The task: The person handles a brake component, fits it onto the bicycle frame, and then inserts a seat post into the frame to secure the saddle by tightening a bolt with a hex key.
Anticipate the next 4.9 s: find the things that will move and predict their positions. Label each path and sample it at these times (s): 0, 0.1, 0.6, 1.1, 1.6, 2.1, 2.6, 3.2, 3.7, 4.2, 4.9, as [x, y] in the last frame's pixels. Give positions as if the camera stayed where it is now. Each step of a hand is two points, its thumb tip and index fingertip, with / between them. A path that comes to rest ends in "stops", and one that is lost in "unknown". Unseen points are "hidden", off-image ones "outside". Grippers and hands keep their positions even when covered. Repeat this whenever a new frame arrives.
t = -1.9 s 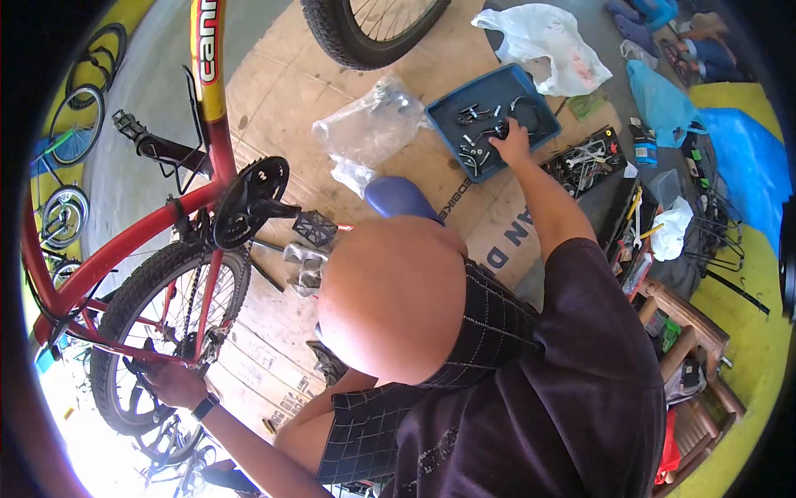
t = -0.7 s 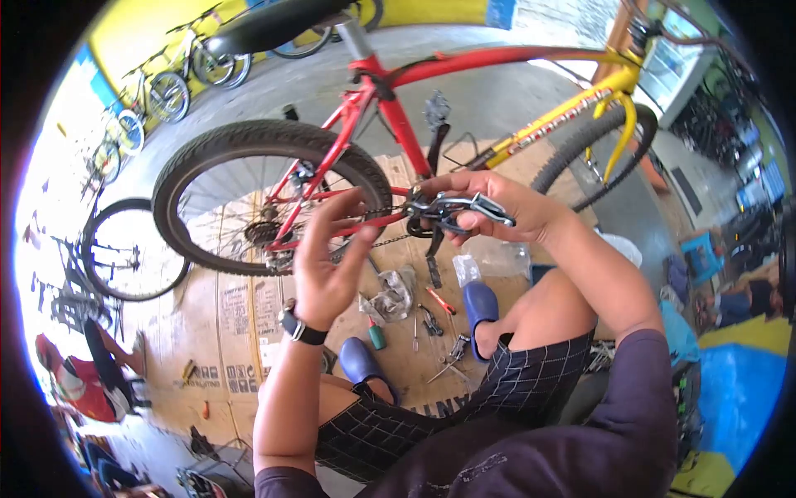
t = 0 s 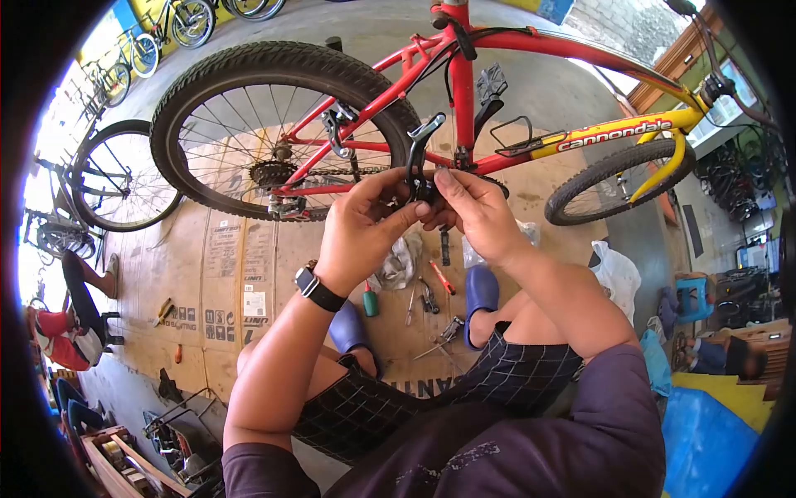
black and silver brake caliper: [420, 164] [419, 159] [408, 164] [413, 163] [425, 165] [433, 176] [436, 169] [437, 175] [453, 200] [438, 274] [425, 311]
metal wire axle stand: [187, 417] [187, 417] [187, 417] [187, 417] [187, 417] [187, 417] [187, 417] [187, 417] [187, 417] [187, 417] [201, 428]
left hand: [420, 212]/[405, 173] [423, 206]/[406, 171] [428, 199]/[415, 172] [430, 196]/[424, 166] [437, 201]/[429, 175] [441, 213]/[436, 182] [436, 213]/[434, 179] [432, 209]/[423, 181] [428, 246]/[424, 212] [225, 455]/[211, 444] [174, 480]/[173, 468]
right hand: [446, 173]/[419, 183] [452, 164]/[424, 176] [441, 181]/[427, 180] [454, 179]/[440, 181] [459, 172]/[441, 174] [452, 169]/[433, 187] [454, 168]/[433, 185] [450, 175]/[432, 190] [436, 201]/[426, 197] [414, 304]/[416, 296] [420, 339]/[421, 321]

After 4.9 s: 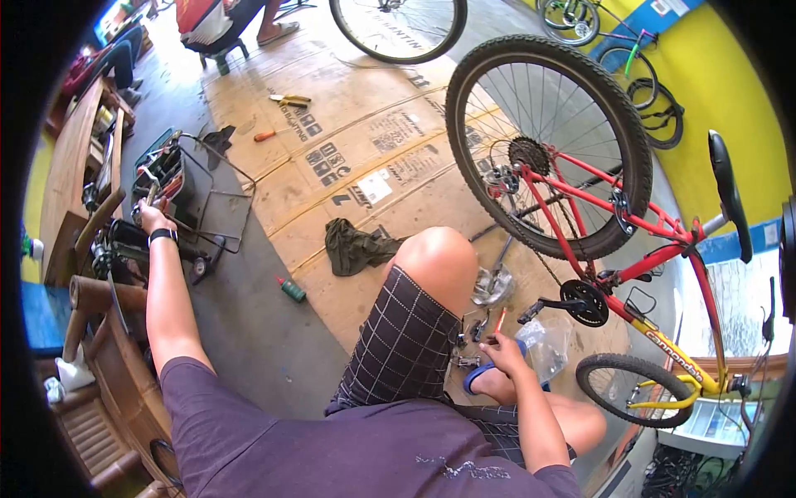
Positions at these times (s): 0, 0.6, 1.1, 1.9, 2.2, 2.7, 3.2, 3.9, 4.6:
black and silver brake caliper: [480, 334] [467, 323] stops
red and yellow Cannondale bicycle: [637, 270] [637, 270] [637, 270] [637, 270] [637, 270] [637, 270] [637, 270] [643, 254] [646, 250]
metal wire axle stand: [211, 199] [208, 188] [220, 183] [385, 131] [404, 121] [392, 106] [415, 10] [408, 110] [435, 119]
left hand: [138, 199]/[151, 192] [147, 194]/[159, 190] [151, 177]/[159, 176] [359, 102]/[365, 112] [391, 109]/[400, 114] [356, 96]/[382, 94] outside [472, 121]/[483, 136] [486, 137]/[497, 153]
right hand: [481, 347]/[488, 338] [502, 368]/[507, 353] [513, 373]/[519, 357] [580, 325]/[578, 302] [577, 284]/[569, 272] [494, 15]/[495, 21] outside [532, 105]/[527, 115] [532, 117]/[528, 126]

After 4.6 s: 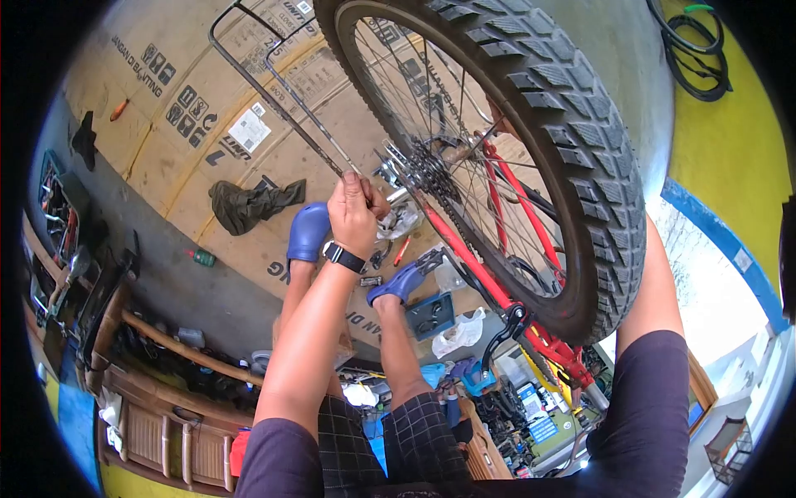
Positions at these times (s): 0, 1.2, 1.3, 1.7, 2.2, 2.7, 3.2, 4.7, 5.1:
red and yellow Cannondale bicycle: [535, 336] [601, 359] [601, 359] [566, 343] [577, 355] [562, 356] [550, 351] [530, 318] [517, 315]
metal wire axle stand: [286, 87] [489, 96] stops
tall black bike stand with hooks: [529, 199] [529, 199] [529, 199] [529, 199] [529, 199] [529, 199] [529, 199] [542, 202] [670, 238]
left hand: [347, 174]/[367, 195] [446, 336]/[444, 335] [517, 391]/[510, 379] [663, 434]/[639, 388] [657, 426]/[647, 410] [656, 450]/[646, 437] [649, 452]/[636, 439] [644, 461]/[625, 442] [634, 467]/[616, 446]
right hand: [479, 83]/[469, 86] [698, 395]/[697, 384] [665, 413]/[667, 406] [595, 451]/[591, 451] [579, 444]/[572, 443] [579, 444]/[572, 442] [582, 444]/[575, 443] [589, 240]/[579, 227] [700, 294]/[694, 284]

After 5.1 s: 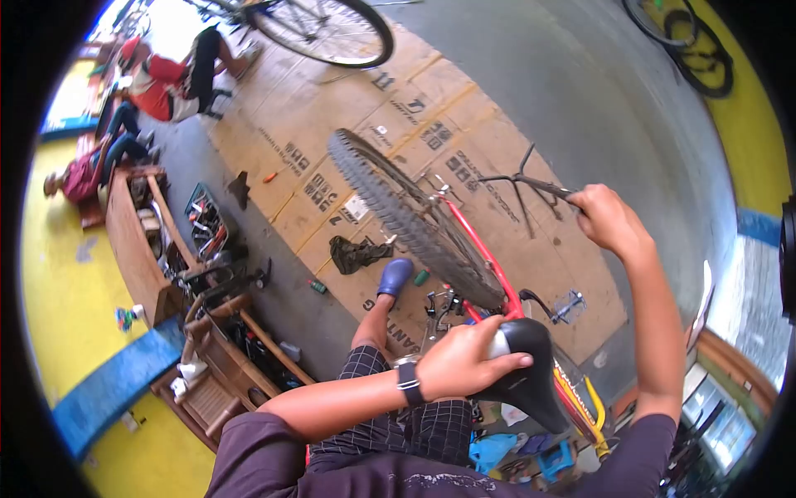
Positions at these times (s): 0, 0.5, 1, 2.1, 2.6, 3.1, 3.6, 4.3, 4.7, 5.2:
tall black bike stand with hooks: [535, 187] [313, 70] [212, 193] [247, 238] [332, 354] stops
left hand: [528, 361]/[504, 333] [515, 357]/[507, 328] [222, 202]/[198, 185] [269, 242]/[265, 241] [433, 387]/[433, 378] [442, 375]/[451, 367] [413, 362]/[424, 352] [404, 339]/[405, 332] [413, 346]/[418, 337] [420, 354]/[427, 342]
right hand: [588, 212]/[580, 208] [446, 62]/[403, 54] [187, 194]/[186, 191] [409, 395]/[412, 386] [428, 389]/[433, 384] [409, 374]/[412, 370] [439, 441]/[442, 441] [465, 400]/[465, 400] [471, 415]/[469, 414] [469, 417]/[463, 415]

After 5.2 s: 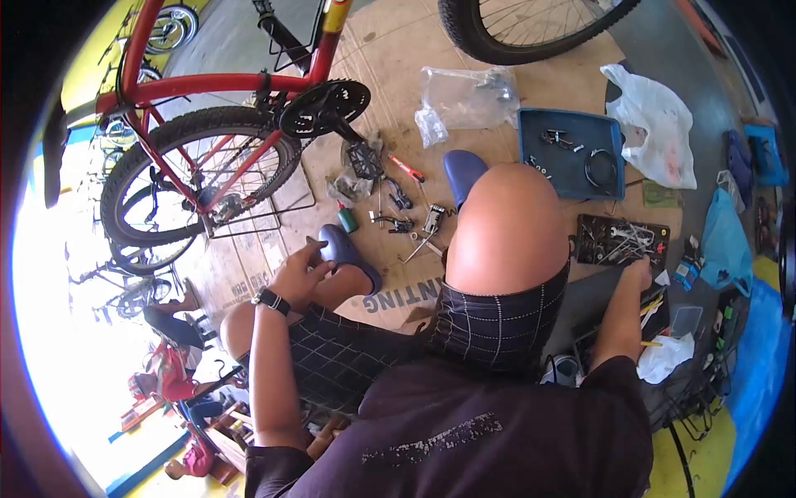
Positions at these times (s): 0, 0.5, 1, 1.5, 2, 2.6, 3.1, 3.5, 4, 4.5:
hex key: hidden [660, 226] [116, 156] [75, 169] [69, 188] [77, 198] [79, 183] [71, 184] [75, 171] [72, 165]
left hand: [330, 266]/[324, 245] [284, 250]/[277, 222] unknown
right hand: [647, 252]/[641, 260] [662, 216]/[660, 215] [100, 146]/[117, 133] [75, 138]/[71, 149] [75, 129]/[70, 142] [67, 172]/[65, 181] [76, 143]/[71, 157] [76, 128]/[71, 140] [76, 124]/[70, 141] [62, 158]/[62, 156]

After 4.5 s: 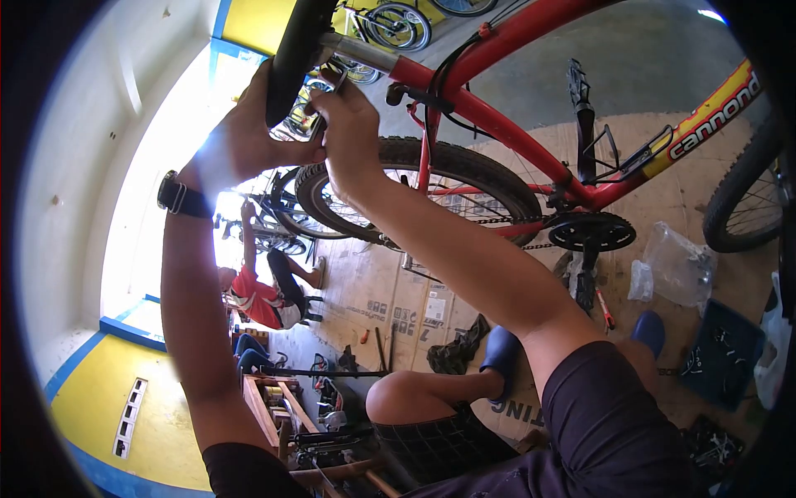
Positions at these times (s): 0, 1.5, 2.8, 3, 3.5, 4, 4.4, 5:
hex key: [326, 106] [332, 68] [355, 134] [370, 131] [327, 93] [322, 97] [329, 81] [335, 82]
left hand: [316, 152]/[284, 55] [304, 153]/[310, 141] [315, 132]/[329, 119] [319, 116]/[334, 101] [332, 103]/[340, 99] [330, 104]/[331, 102] [336, 89]/[338, 87] [342, 87]/[338, 84]
right hand: [316, 86]/[312, 83] [332, 78]/[339, 79] [329, 133]/[340, 104] [335, 140]/[355, 97] [499, 281]/[497, 238] [506, 294]/[500, 253] [515, 297]/[500, 260] [409, 129]/[368, 102]

